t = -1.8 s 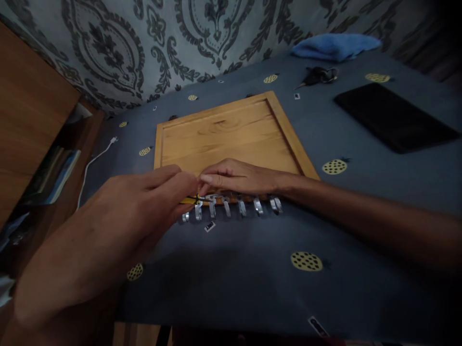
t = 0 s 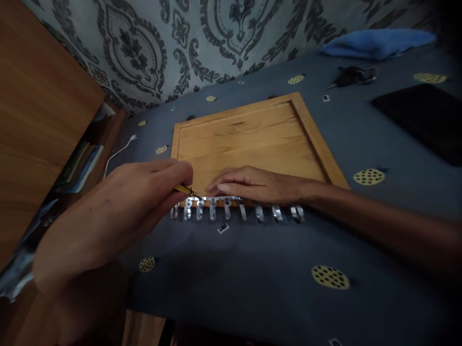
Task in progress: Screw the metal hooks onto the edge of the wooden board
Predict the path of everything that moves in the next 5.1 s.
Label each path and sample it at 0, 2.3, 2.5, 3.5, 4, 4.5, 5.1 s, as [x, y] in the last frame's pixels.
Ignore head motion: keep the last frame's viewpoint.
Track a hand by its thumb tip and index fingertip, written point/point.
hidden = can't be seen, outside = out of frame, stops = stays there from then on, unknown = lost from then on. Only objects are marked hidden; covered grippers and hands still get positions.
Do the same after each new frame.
yellow and black screwdriver: [183, 189] [165, 189] [166, 190] [176, 183] [182, 186] [185, 186] [152, 183]
left hand: [190, 191]/[185, 200] [173, 191]/[161, 177] [174, 194]/[161, 179] [198, 185]/[183, 180] [201, 187]/[191, 181] [211, 189]/[187, 184] [173, 180]/[152, 175]

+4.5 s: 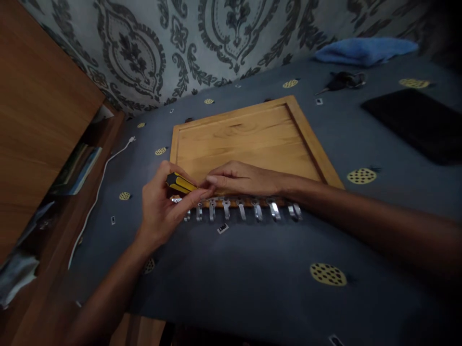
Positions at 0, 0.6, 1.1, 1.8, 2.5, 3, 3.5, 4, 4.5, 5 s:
yellow and black screwdriver: [186, 186] [153, 184] [155, 186] [159, 187] [143, 183] [147, 183] [137, 184] [148, 185] [138, 183] [171, 190]
left hand: [211, 188]/[188, 184] [174, 181]/[153, 176] [175, 186]/[156, 179] [174, 189]/[167, 179] [158, 186]/[153, 183] [161, 187]/[152, 186] [155, 186]/[141, 189] [166, 192]/[147, 193] [155, 186]/[144, 186] [179, 193]/[173, 186]
right hand: [202, 181]/[203, 198] [183, 184]/[184, 197] [183, 184]/[187, 199] unknown

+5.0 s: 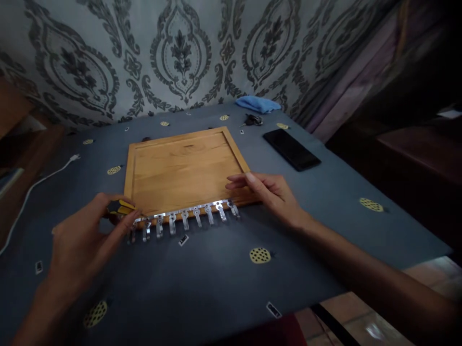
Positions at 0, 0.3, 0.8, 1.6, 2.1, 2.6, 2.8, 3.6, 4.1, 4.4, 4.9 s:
yellow and black screwdriver: [126, 209] [163, 205] [159, 181] [88, 190] [101, 191] [97, 188] [129, 189] [185, 196] [196, 193] [210, 192] [216, 181]
left hand: [135, 210]/[129, 205] [178, 209]/[168, 200] [173, 182]/[162, 175] [93, 181]/[74, 190] [105, 191]/[101, 194] [105, 186]/[101, 183] [131, 189]/[129, 184] [187, 199]/[192, 195] [199, 195]/[197, 193] [217, 195]/[214, 190] [223, 179]/[219, 177]
right hand: [242, 175]/[226, 185] [253, 179]/[233, 186] [281, 195]/[270, 208] [300, 166]/[297, 155] [280, 181]/[286, 191] [245, 176]/[245, 181] [232, 182]/[231, 187] [229, 194]/[225, 196] [236, 194]/[231, 201] stops

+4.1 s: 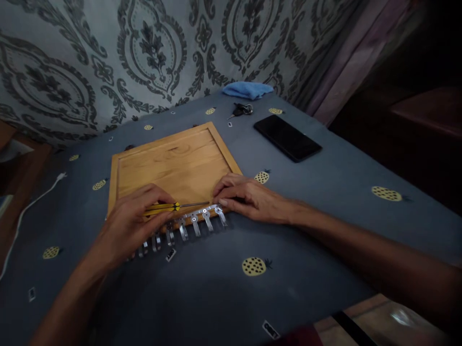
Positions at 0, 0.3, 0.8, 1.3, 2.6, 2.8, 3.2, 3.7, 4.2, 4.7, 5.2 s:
yellow and black screwdriver: [172, 207] [183, 206] [187, 194] [184, 198] [217, 176] [216, 178] [211, 184] [209, 183] [205, 184] [205, 190] [204, 185]
left hand: [174, 209]/[174, 206] [190, 209]/[187, 204] [193, 191]/[191, 188] [188, 196]/[188, 192] [214, 236]/[202, 200] [213, 230]/[205, 199] [213, 229]/[205, 201] [213, 230]/[204, 204] [212, 230]/[203, 199] [213, 229]/[205, 214] [211, 229]/[203, 209]
right hand: [218, 201]/[216, 208] [219, 201]/[217, 208] [219, 202]/[216, 209] [218, 203]/[214, 210] [206, 192]/[217, 189] [205, 195]/[215, 191] [198, 200]/[213, 193] [195, 204]/[206, 191] [197, 199]/[202, 195] [192, 211]/[202, 197] [188, 201]/[202, 193]

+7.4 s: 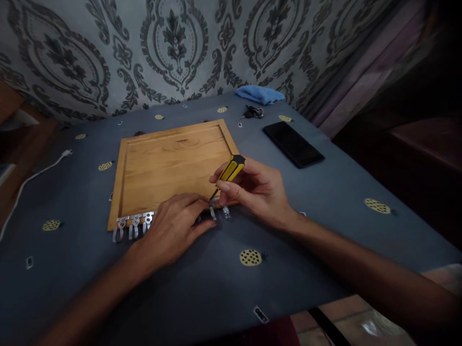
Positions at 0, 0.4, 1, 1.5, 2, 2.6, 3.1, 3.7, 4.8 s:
yellow and black screwdriver: [228, 174] [227, 175] [226, 173] [228, 172] [227, 173] [225, 178] [210, 180] [216, 178] [225, 169]
left hand: [213, 221]/[212, 209] [214, 222]/[214, 206] [217, 222]/[216, 206] [215, 221]/[209, 205] [219, 219]/[210, 205] [217, 219]/[211, 204] [218, 217]/[210, 204] [218, 219]/[208, 208] [214, 220]/[207, 195]
right hand: [215, 187]/[222, 185] [214, 188]/[223, 186] [218, 185]/[217, 183] [221, 184]/[228, 187] [220, 187]/[225, 187] [211, 193]/[223, 189] [205, 194]/[213, 189] [206, 192]/[212, 191] [213, 183]/[225, 179]

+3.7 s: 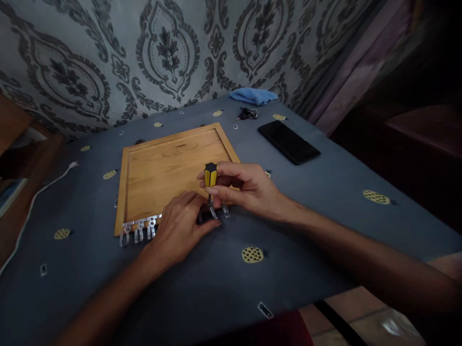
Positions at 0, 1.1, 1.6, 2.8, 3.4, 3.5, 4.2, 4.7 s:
yellow and black screwdriver: [211, 180] [219, 171] [234, 167] [220, 174] [218, 178] stops
left hand: [219, 219]/[209, 209] [215, 220]/[206, 197] [215, 224]/[208, 196] [203, 228]/[196, 209] [204, 226]/[196, 210] [205, 226]/[196, 210] [218, 221]/[207, 205] [218, 220]/[206, 206]
right hand: [202, 193]/[209, 192] [208, 185]/[220, 181] [220, 179]/[235, 179] [206, 183]/[219, 183] [206, 189]/[217, 190] [206, 191]/[216, 192] [202, 194]/[219, 193] [203, 192]/[214, 193]

